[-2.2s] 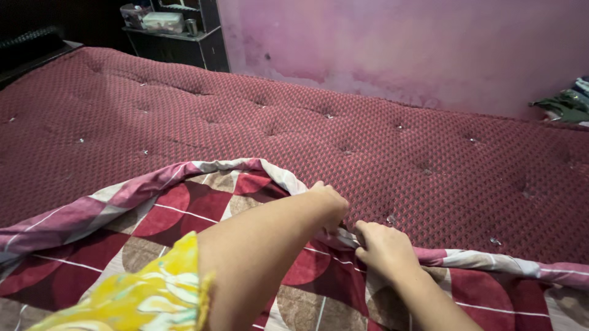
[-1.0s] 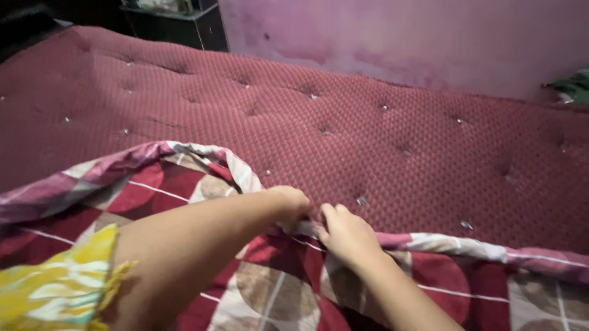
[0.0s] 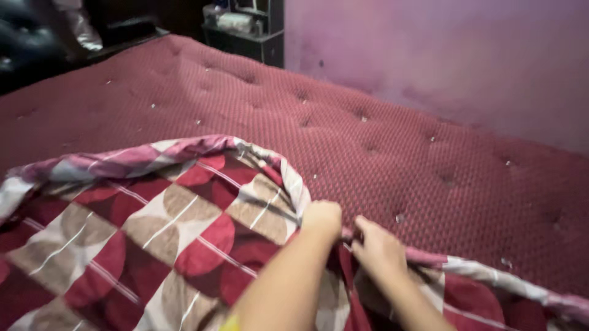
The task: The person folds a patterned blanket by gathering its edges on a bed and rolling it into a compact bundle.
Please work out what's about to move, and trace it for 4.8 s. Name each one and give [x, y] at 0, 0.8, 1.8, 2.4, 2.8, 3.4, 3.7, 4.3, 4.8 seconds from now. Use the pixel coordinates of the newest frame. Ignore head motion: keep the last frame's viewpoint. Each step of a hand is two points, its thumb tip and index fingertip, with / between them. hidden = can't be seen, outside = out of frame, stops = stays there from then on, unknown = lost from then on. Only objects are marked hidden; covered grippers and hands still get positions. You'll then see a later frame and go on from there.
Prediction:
red and beige patterned blanket: [202, 244] [173, 260] [153, 272] [138, 281] [126, 285] [115, 287] [100, 295] [83, 299] [82, 311]
left hand: [336, 225]/[333, 219] [330, 226]/[328, 219] [314, 262]/[308, 247] [302, 252]/[302, 241] [287, 255]/[288, 245] [272, 260]/[274, 251] [262, 248]/[267, 240] [256, 247]/[257, 241] [239, 262]/[242, 254]
right hand: [354, 240]/[357, 216] [339, 246]/[339, 228] [316, 252]/[318, 235] [307, 259]/[309, 245] [304, 266]/[301, 246] [281, 259]/[284, 248] [274, 269]/[276, 255] [261, 268]/[260, 255] [238, 270]/[242, 248]

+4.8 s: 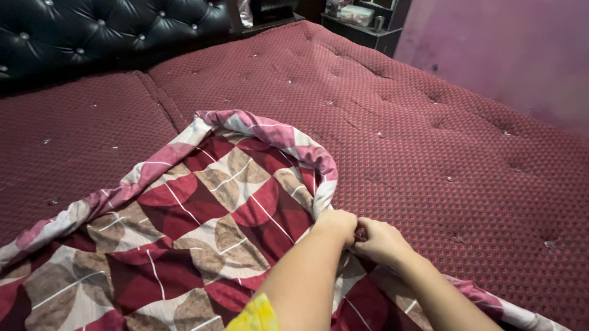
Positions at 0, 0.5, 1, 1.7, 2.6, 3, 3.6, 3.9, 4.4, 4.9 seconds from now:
red and beige patterned blanket: [225, 239] [241, 173] [219, 200] [196, 204] [184, 205] [205, 195] [197, 196] [182, 191] [169, 206] [142, 239]
left hand: [346, 241]/[348, 234] [327, 223]/[342, 221] [331, 211]/[344, 198] [306, 194]/[306, 185] [286, 179]/[290, 171] [296, 178]/[297, 170] [286, 182]/[284, 163] [263, 179]/[277, 153] [254, 192]/[272, 171] [251, 187]/[252, 172]
right hand: [352, 246]/[356, 228] [353, 242]/[356, 231] [336, 232]/[344, 220] [315, 207]/[318, 194] [305, 196]/[311, 193] [283, 192]/[297, 183] [292, 188]/[295, 176] [278, 187]/[279, 174] [269, 193]/[270, 171] [256, 182]/[271, 168]

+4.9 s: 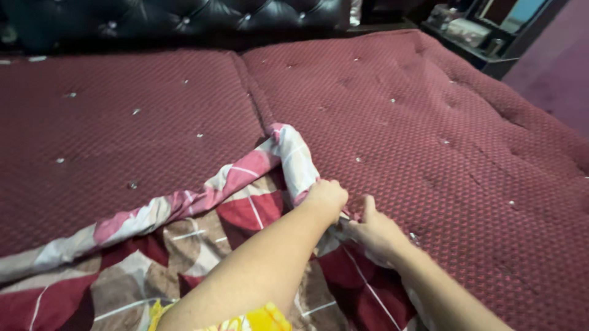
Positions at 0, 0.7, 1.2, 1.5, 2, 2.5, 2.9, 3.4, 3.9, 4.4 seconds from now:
red and beige patterned blanket: [207, 253] [183, 273] [142, 277] [150, 280] [113, 284] [126, 291] [99, 292] [109, 288] [101, 295] [95, 292]
left hand: [332, 220]/[336, 202] [323, 222]/[327, 215] [312, 212]/[313, 202] [307, 208]/[306, 205] [297, 211]/[306, 196] [284, 218]/[302, 167] [282, 216]/[293, 184] [282, 204]/[292, 190] [286, 214]/[285, 192] [277, 230]/[283, 221]
right hand: [346, 222]/[364, 208] [332, 232]/[339, 220] [328, 233]/[334, 218] [314, 216]/[316, 203] [305, 222]/[312, 195] [301, 202]/[313, 165] [292, 216]/[297, 188] [297, 196]/[313, 174] [300, 224]/[299, 215] [301, 229]/[301, 209]

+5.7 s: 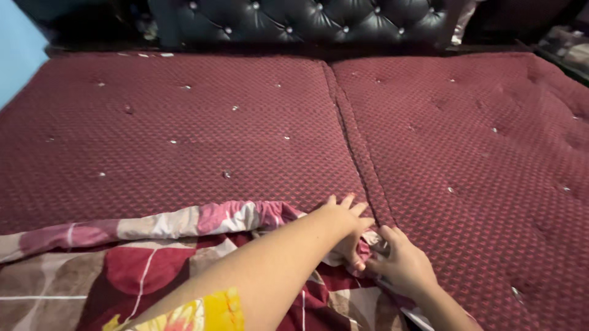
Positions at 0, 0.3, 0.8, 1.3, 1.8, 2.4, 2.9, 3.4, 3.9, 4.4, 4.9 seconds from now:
red and beige patterned blanket: [184, 262] [219, 263] [252, 248] [296, 288] [249, 273] [261, 270] [218, 281] [199, 287] [194, 304] [175, 303] [166, 304]
left hand: [355, 273]/[370, 217] [344, 274]/[370, 220] [337, 269]/[365, 216] [332, 266]/[359, 222] [367, 257]/[371, 217] [369, 245]/[375, 213] [360, 256]/[366, 218] [347, 250]/[356, 236] [363, 278]/[372, 258] [349, 288]/[350, 267] [358, 305]/[351, 259]
right hand: [364, 262]/[375, 228] [359, 261]/[380, 230] [355, 255]/[371, 223] [356, 263]/[372, 237] [367, 245]/[381, 219] [373, 247]/[388, 218] [368, 256]/[376, 227] [365, 283]/[378, 250] [370, 280]/[375, 258] [364, 310]/[372, 278] [367, 306]/[376, 283]

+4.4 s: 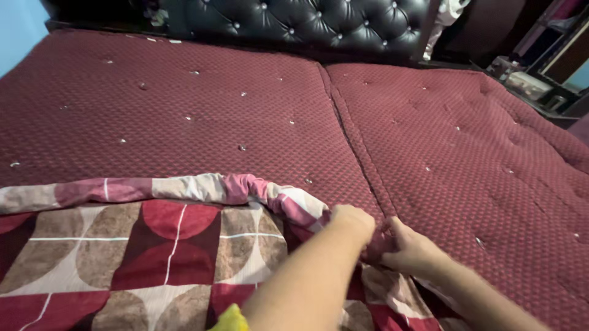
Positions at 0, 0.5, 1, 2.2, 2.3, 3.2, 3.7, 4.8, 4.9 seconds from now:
red and beige patterned blanket: [212, 257] [204, 258] [202, 254] [154, 270] [154, 270] [213, 259] [243, 267] [267, 308] [258, 316]
left hand: [365, 244]/[363, 230] [375, 254]/[365, 222] [365, 253]/[366, 227] [358, 265]/[363, 244] [367, 259]/[367, 237] [345, 275]/[351, 247] [350, 288]/[350, 255] [364, 291]/[357, 251] [360, 290]/[355, 248]
right hand: [379, 259]/[384, 235] [380, 259]/[386, 242] [385, 259]/[372, 239] [371, 289]/[372, 256] [372, 294]/[371, 251] [356, 293]/[367, 254] [351, 299]/[366, 254] [387, 275]/[387, 262] [377, 287]/[384, 266]

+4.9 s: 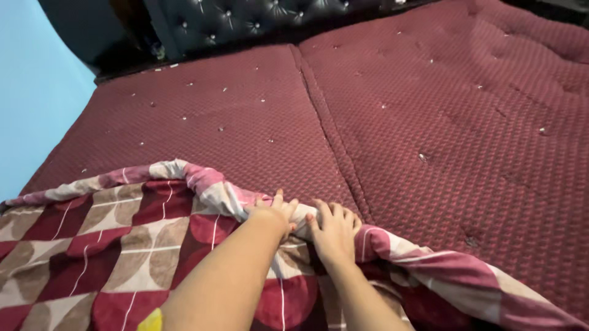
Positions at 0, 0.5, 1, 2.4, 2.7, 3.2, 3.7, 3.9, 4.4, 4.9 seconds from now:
red and beige patterned blanket: [212, 248] [194, 259] [189, 272] [193, 266] [181, 268] [181, 274] [175, 283] [171, 282] [159, 295] [162, 295]
left hand: [297, 224]/[296, 195] [278, 235]/[290, 204] [286, 218]/[293, 212] [305, 238]/[306, 220] [290, 249]/[293, 225] [287, 268]/[296, 249] [282, 284]/[292, 251] [278, 278]/[291, 262] [278, 297]/[293, 251] [273, 299]/[293, 253]
right hand: [308, 218]/[316, 202] [300, 230]/[306, 203] [315, 222]/[315, 209] [313, 240]/[319, 225] [318, 257]/[323, 243] [292, 286]/[304, 247] [300, 285]/[310, 250] [290, 295]/[303, 263] [284, 297]/[298, 274] [280, 294]/[291, 268]

